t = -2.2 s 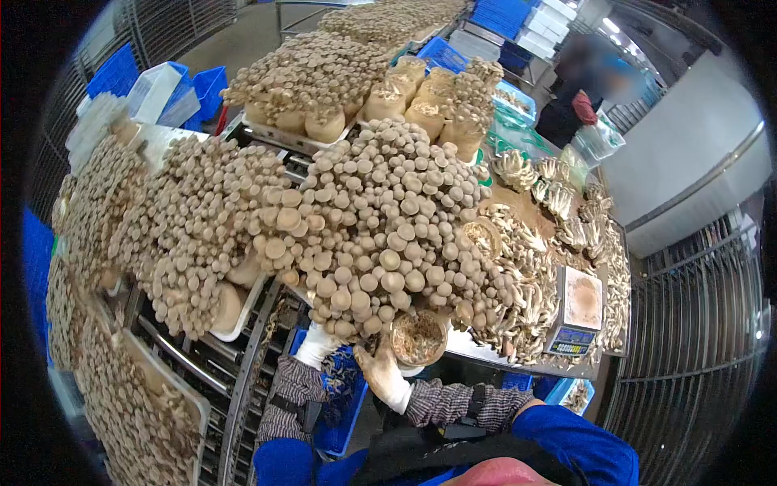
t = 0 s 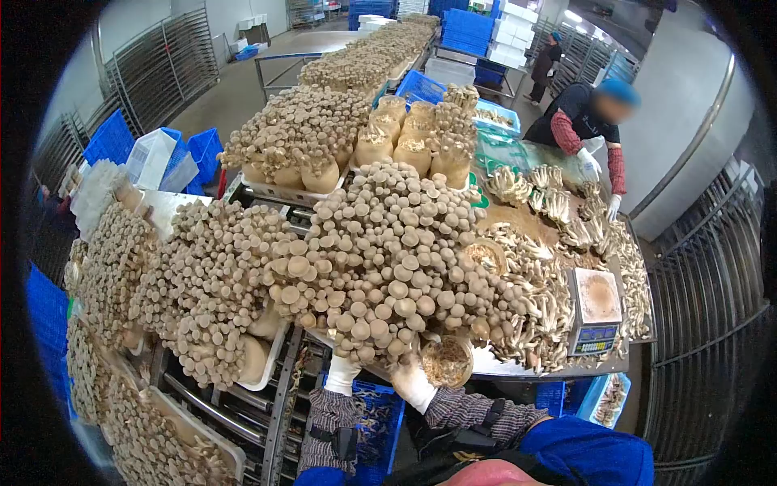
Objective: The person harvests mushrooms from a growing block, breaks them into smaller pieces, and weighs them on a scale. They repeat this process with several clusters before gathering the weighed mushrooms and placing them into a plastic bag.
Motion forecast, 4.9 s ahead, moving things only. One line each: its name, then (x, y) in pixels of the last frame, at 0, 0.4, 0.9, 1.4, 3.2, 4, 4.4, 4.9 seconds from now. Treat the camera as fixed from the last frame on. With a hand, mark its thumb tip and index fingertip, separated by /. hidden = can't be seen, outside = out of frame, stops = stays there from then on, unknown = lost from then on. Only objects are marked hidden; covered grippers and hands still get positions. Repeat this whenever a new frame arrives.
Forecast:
large mushroom cluster: (379, 318) (373, 313) (377, 327) (376, 334) (379, 322) (372, 315) (377, 313) (392, 333)
left hand: (370, 347)/(368, 333) (368, 341)/(357, 322) (370, 353)/(364, 335) (360, 358)/(360, 346) (376, 352)/(356, 327) (374, 354)/(362, 337) (391, 346)/(356, 312) (393, 369)/(359, 340)
right hand: (390, 364)/(385, 349) (396, 362)/(393, 352) (391, 368)/(394, 364) (385, 366)/(400, 338) (392, 357)/(393, 333) (384, 360)/(396, 332) (405, 353)/(410, 332) (413, 374)/(411, 348)

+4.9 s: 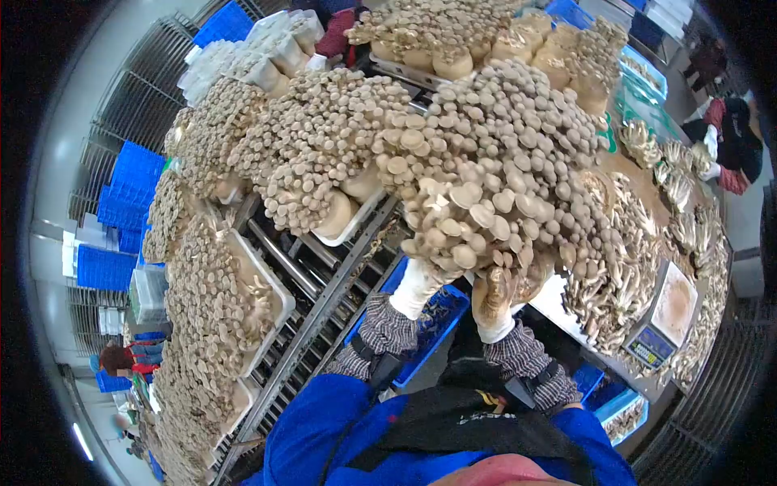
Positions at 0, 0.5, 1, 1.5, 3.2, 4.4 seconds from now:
large mushroom cluster: (476, 225) (597, 262) (691, 312) (695, 305) (688, 307) (688, 307)
medium mushroom clump: hidden hidden hidden (712, 318) (735, 309) (704, 329)
left hand: (463, 261)/(443, 220) (564, 301)/(573, 278) (681, 329)/(681, 305) (679, 325)/(674, 301) (699, 309)/(695, 275) (665, 331)/(663, 297)
right hand: (479, 274)/(489, 248) (616, 325)/(631, 294) (695, 335)/(692, 321) (702, 327)/(698, 319) (695, 333)/(696, 325) (684, 337)/(694, 331)

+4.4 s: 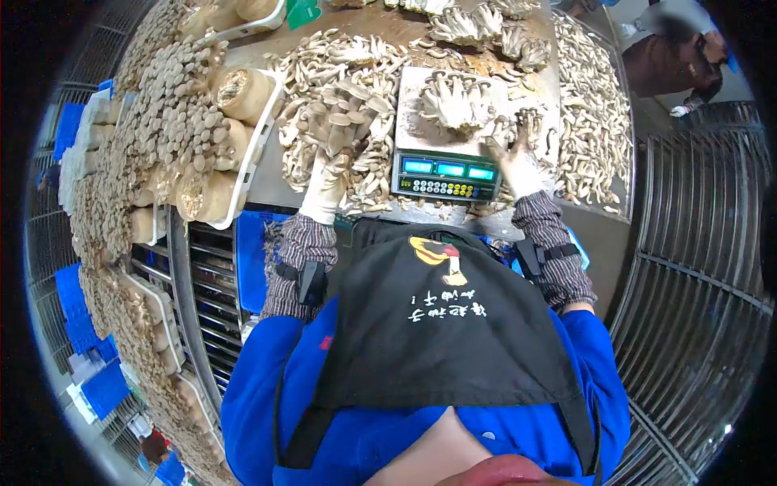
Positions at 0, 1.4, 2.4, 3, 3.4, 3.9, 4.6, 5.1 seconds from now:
small mushroom clump: (524, 125) (535, 123) (501, 125) (502, 124) (502, 124) (507, 121) (518, 116) (401, 85)
left hand: (347, 155)/(333, 117) (339, 138)/(328, 113) (355, 114)/(388, 135) (350, 89)/(372, 81) (346, 87)/(373, 85) (354, 88)/(391, 101) (475, 133)/(459, 99) (396, 106)/(413, 88)
right hand: (490, 143)/(525, 131) (534, 121)/(541, 119) (506, 137)/(528, 129) (526, 146)/(538, 141) (516, 143)/(534, 138) (501, 133)/(524, 120) (538, 121)/(524, 100) (424, 136)/(435, 96)

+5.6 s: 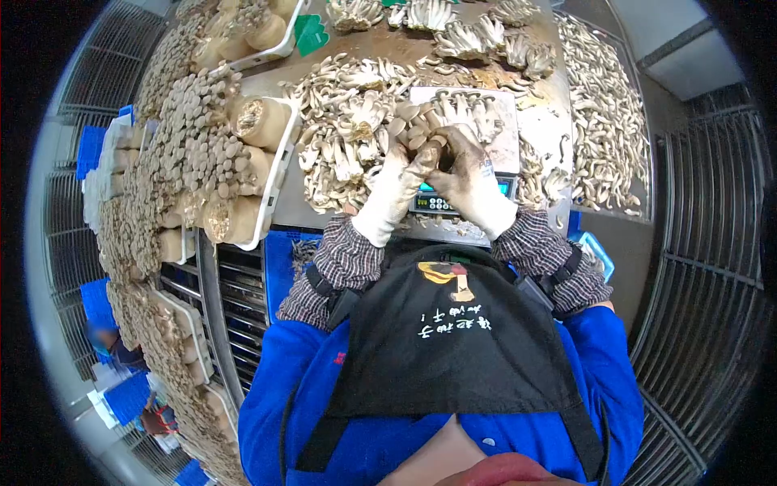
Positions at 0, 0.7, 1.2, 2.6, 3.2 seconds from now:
small mushroom clump: (416, 128) (461, 142) (466, 141) (509, 147) (509, 147)
left hand: (434, 148)/(422, 120) (451, 126)/(462, 125) (482, 151)/(485, 133) (522, 189)/(512, 175) (548, 219)/(546, 218)
right hand: (424, 169)/(431, 136) (484, 166)/(491, 148) (555, 175)/(556, 170) (532, 169)/(528, 168) (567, 198)/(559, 199)

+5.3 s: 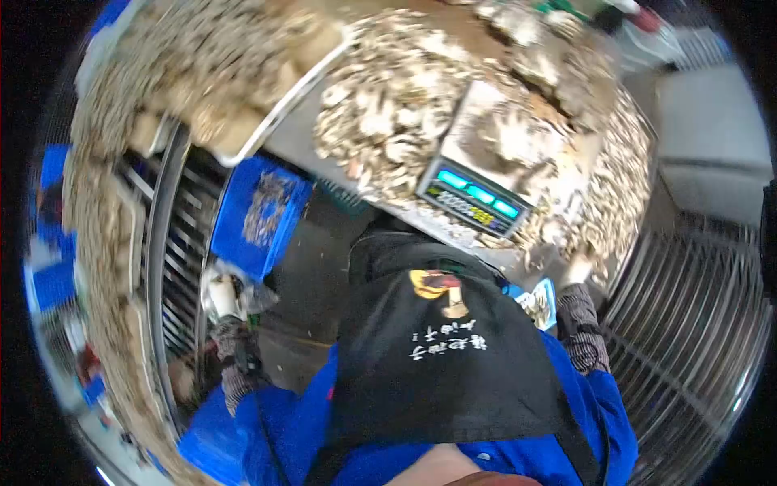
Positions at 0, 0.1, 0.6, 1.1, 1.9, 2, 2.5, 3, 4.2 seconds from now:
large mushroom cluster: (510, 136) (510, 136) (520, 137) (534, 146) (612, 57) (621, 50) (612, 51) (604, 47) (604, 47)
left hand: (228, 269)/(231, 276) (272, 223)/(271, 225) (526, 136)/(501, 119) (526, 167)/(521, 110) (607, 62)/(601, 26) (623, 52)/(614, 24) (614, 45)/(606, 49) (611, 24)/(602, 18) (396, 2)/(385, 2)
right hand: (583, 244)/(585, 242) (575, 232)/(575, 225) (546, 178)/(554, 176) (550, 172)/(563, 156) (615, 87)/(632, 74) (621, 76)/(633, 64) (617, 63)/(620, 62) (620, 64)/(615, 66) (551, 15)/(551, 5)

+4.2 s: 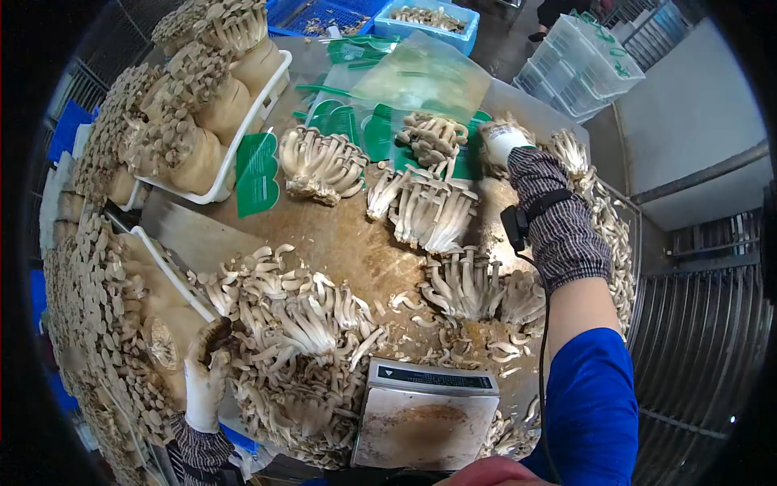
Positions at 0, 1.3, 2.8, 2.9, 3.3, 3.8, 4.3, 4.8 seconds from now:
rounded bunch of mushrooms: (498, 143) (477, 166) stops
left hand: (224, 349)/(218, 328) (236, 362)/(228, 343) (291, 462)/(346, 424) (299, 475)/(340, 451) outside outside outside (306, 481)/(269, 467)
right hand: (486, 153)/(483, 130) (478, 138)/(484, 132) (368, 479)/(346, 468) (385, 473)/(363, 452) outside outside outside outside

